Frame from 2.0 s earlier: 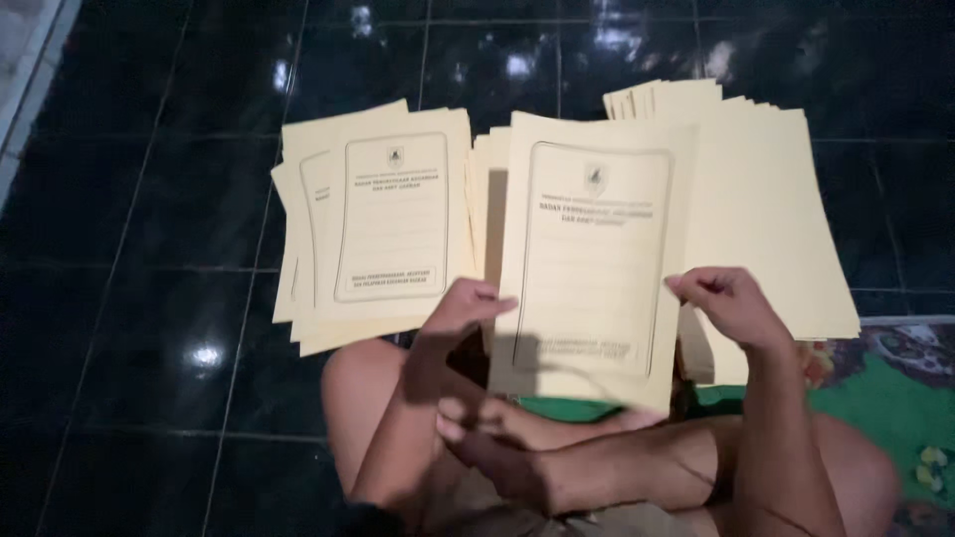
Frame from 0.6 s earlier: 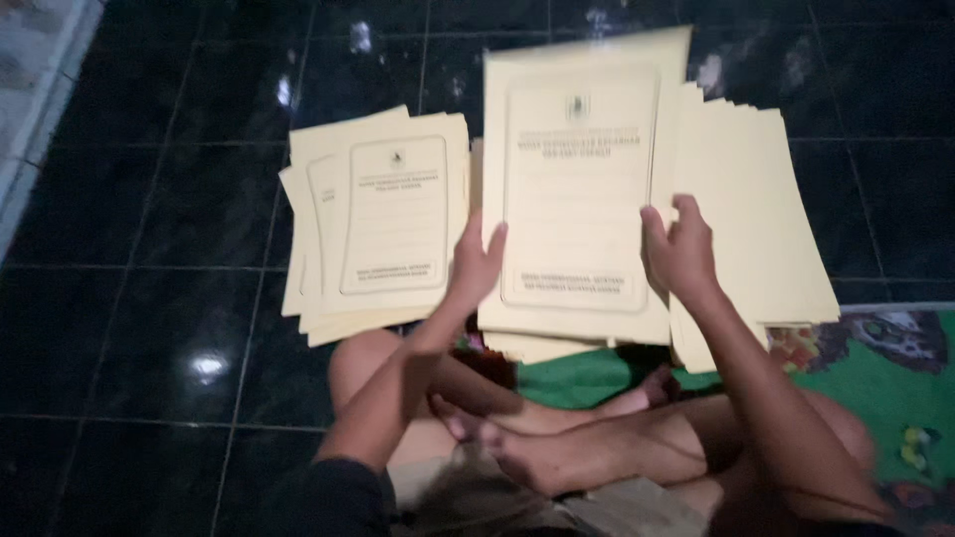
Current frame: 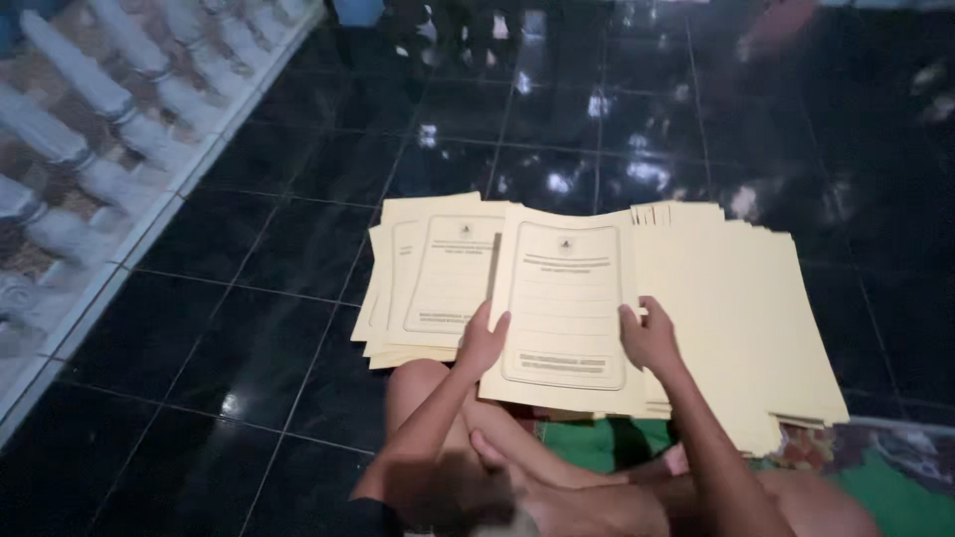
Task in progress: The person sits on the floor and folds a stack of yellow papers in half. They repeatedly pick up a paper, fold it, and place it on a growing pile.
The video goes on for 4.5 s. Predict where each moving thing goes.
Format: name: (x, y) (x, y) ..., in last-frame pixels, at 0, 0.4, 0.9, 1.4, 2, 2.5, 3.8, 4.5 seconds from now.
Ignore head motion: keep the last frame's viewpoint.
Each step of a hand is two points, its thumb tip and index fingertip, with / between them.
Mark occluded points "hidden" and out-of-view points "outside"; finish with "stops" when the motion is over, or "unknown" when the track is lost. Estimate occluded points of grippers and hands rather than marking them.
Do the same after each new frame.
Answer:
yellow printed paper folder: (564, 306) (489, 272) (481, 224) stops
yellow printed paper folder: (671, 313) (671, 313) (671, 313) (671, 313) (671, 313) (671, 313) (723, 266) (813, 230)
left hand: (509, 314)/(494, 299) (429, 294)/(408, 289) (418, 328)/(381, 305) outside (549, 333)/(522, 301) (544, 340)/(528, 312) (534, 329)/(524, 327) (551, 280)/(545, 256)
right hand: (623, 306)/(629, 307) (540, 310)/(548, 296) (532, 321)/(541, 309) (546, 312)/(545, 306) (682, 299)/(724, 265) (595, 373)/(596, 307) (582, 371)/(587, 329) (633, 339)/(636, 292)

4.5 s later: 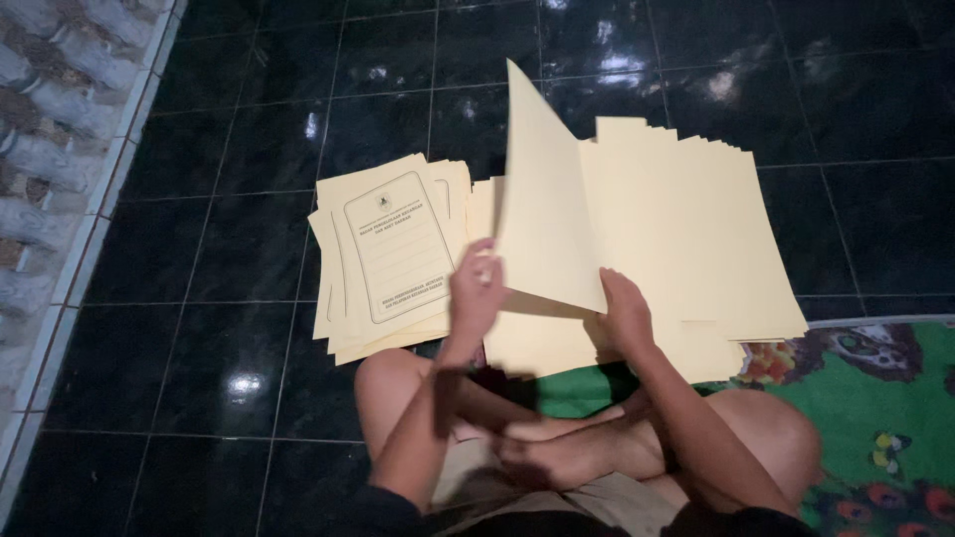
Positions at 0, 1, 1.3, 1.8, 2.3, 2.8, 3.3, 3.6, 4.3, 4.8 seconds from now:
yellow printed paper folder: (597, 227) (524, 234) (516, 226) (510, 228) (497, 228) (478, 235) (468, 230) (500, 237) (470, 199) (483, 238)
left hand: (499, 264)/(495, 241) (491, 303)/(484, 303) (497, 306)/(495, 315) (554, 367)/(530, 333) (522, 326)/(504, 318) (523, 333)/(524, 328) (541, 333)/(540, 319) (525, 383)/(530, 371) (545, 322)/(543, 307) (507, 397)/(515, 380)
right hand: (601, 312)/(603, 268) (639, 276)/(665, 266) (621, 261)/(624, 256) (628, 298)/(652, 278) (608, 289)/(623, 287) (617, 271)/(611, 279) (599, 285)/(614, 319) (653, 257)/(642, 288) (587, 284)/(611, 302) (634, 251)/(633, 270)

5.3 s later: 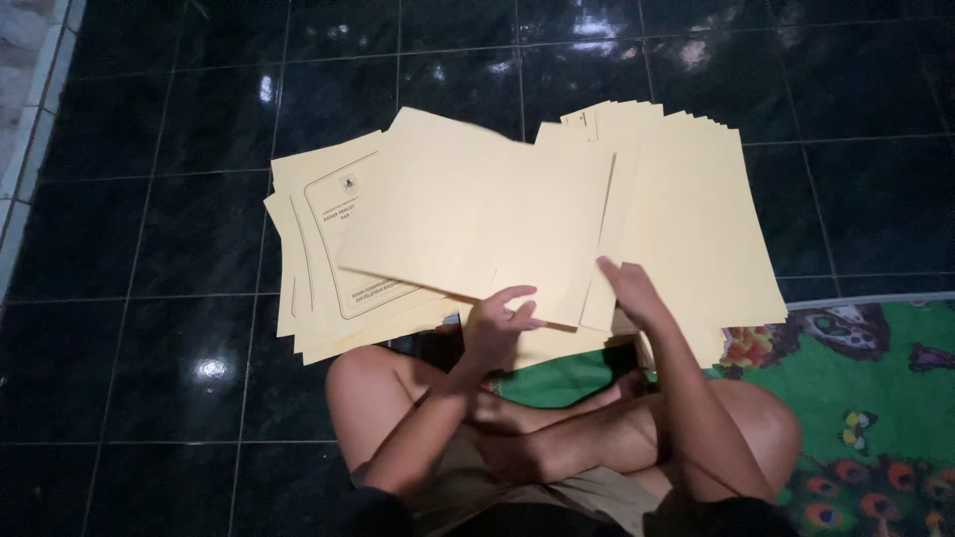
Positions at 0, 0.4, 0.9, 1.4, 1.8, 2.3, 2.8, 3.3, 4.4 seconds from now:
yellow printed paper folder: (500, 219) (478, 305) (493, 238) (483, 230) (473, 305) (517, 206) (489, 291) (506, 211) (517, 214)
left hand: (533, 303)/(534, 288) (486, 406)/(493, 403) (533, 333)/(534, 318) (523, 320)/(526, 305) (500, 404)/(506, 393) (545, 287)/(547, 269) (487, 392)/(496, 372) (540, 293)/(540, 275) (476, 296)/(479, 300)
right hand: (589, 257)/(598, 278) (641, 238)/(636, 254) (608, 253)/(608, 281) (596, 262)/(599, 290) (623, 244)/(629, 263) (596, 262)/(614, 278) (618, 251)/(632, 264) (587, 267)/(605, 283) (629, 253)/(635, 251)

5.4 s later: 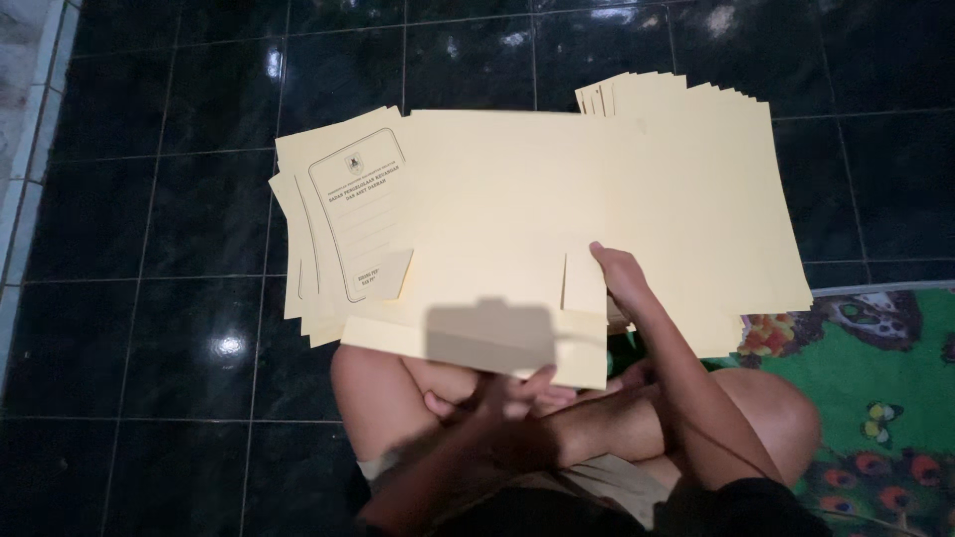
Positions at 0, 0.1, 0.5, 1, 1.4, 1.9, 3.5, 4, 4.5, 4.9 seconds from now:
yellow printed paper folder: (492, 246) (492, 246) (499, 208) (492, 239) (508, 230) (473, 184) (566, 202) (580, 211) (569, 172) (591, 185)
left hand: (558, 363)/(556, 372) (556, 363)/(560, 381) (571, 300)/(570, 316) (555, 338)/(560, 349) (563, 323)/(545, 308) (559, 259)/(542, 257) (559, 306)/(564, 309) (460, 269)/(462, 257) (493, 239)/(482, 230) (541, 264)/(530, 261)
right hand: (585, 248)/(584, 266) (589, 248)/(588, 266) (590, 250)/(589, 266) (594, 243)/(597, 276) (604, 248)/(612, 282) (620, 170)/(631, 145) (623, 243)/(633, 265) (682, 240)/(682, 252) (710, 243)/(688, 271) (559, 267)/(584, 276)

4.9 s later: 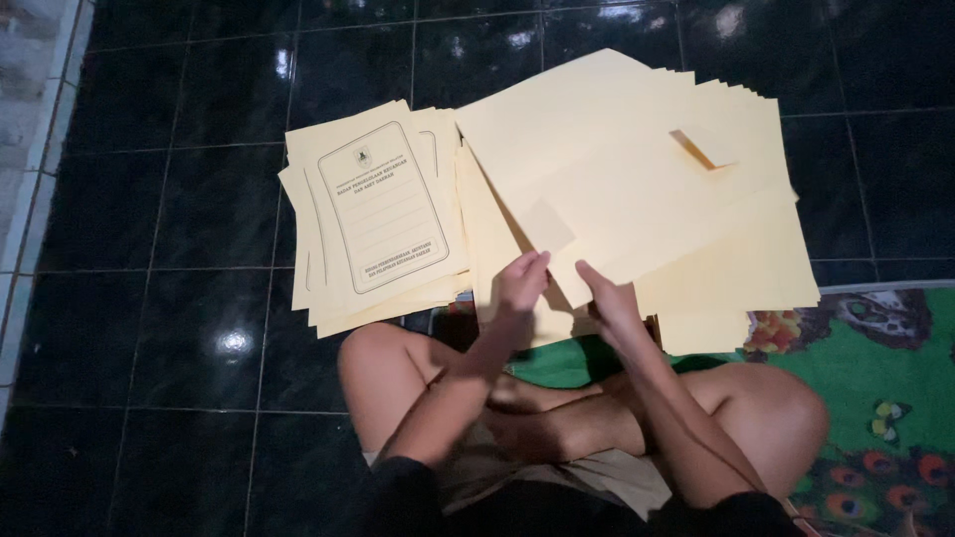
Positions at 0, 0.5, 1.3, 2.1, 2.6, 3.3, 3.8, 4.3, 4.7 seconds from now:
yellow printed paper folder: (597, 179) (603, 185) (598, 196) (548, 179) (585, 213) (562, 205) (574, 231) (570, 215) (552, 231)
left hand: (546, 256)/(535, 254) (551, 270)/(548, 274) (519, 239)/(513, 244) (479, 257)/(479, 239) (519, 299)/(503, 275) (520, 256)/(521, 261) (522, 269)/(526, 286) (524, 236)/(526, 250) (482, 209)/(474, 215)
right hand: (564, 260)/(589, 270) (576, 290)/(595, 292) (565, 307)/(594, 303) (620, 281)/(637, 256) (683, 232)/(652, 238) (570, 280)/(580, 288) (551, 318)/(543, 341) (566, 296)/(559, 321) (552, 316)/(552, 336)

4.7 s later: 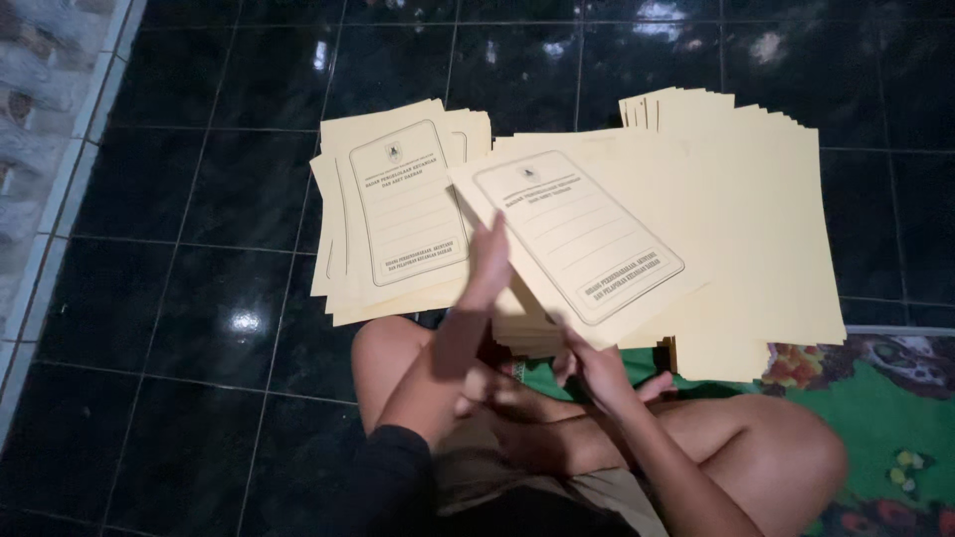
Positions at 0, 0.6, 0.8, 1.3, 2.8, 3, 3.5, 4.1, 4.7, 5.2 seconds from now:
yellow printed paper folder: (576, 239) (587, 208) (596, 223) (555, 225) (452, 220) (400, 199) stops
yellow paper folder with smudges: (664, 216) (664, 216) (664, 216) (664, 216) (664, 216) (664, 216) (664, 216) (614, 230) (573, 203) (517, 177)
left hand: (508, 210)/(499, 216) (567, 278)/(559, 263) (558, 263)/(544, 254) (475, 198)/(462, 210) (404, 263)/(391, 250) (350, 243)/(331, 225) (494, 282)/(490, 264) (505, 279)/(500, 268) (512, 279)/(496, 284) (465, 251)/(474, 268)
right hand: (568, 323)/(566, 343) (588, 306)/(585, 315) (580, 320)/(578, 327) (564, 345)/(553, 357) (514, 281)/(526, 274) (462, 259)/(474, 249) (516, 333)/(533, 274) (585, 287)/(577, 286) (559, 306)/(565, 287) (587, 340)/(587, 340)

